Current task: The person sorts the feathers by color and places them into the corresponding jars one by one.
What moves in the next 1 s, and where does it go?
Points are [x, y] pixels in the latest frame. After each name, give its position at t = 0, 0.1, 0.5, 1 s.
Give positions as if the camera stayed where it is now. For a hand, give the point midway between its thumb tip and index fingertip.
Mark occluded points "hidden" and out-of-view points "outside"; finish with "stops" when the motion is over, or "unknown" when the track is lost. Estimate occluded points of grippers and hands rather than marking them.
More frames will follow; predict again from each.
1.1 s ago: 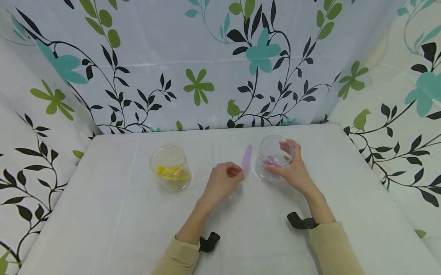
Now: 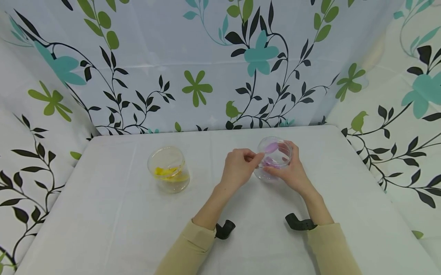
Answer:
purple feather: [271, 149] [271, 149] [274, 161] [277, 163]
left hand: [258, 158] [259, 158] [261, 156] [246, 165]

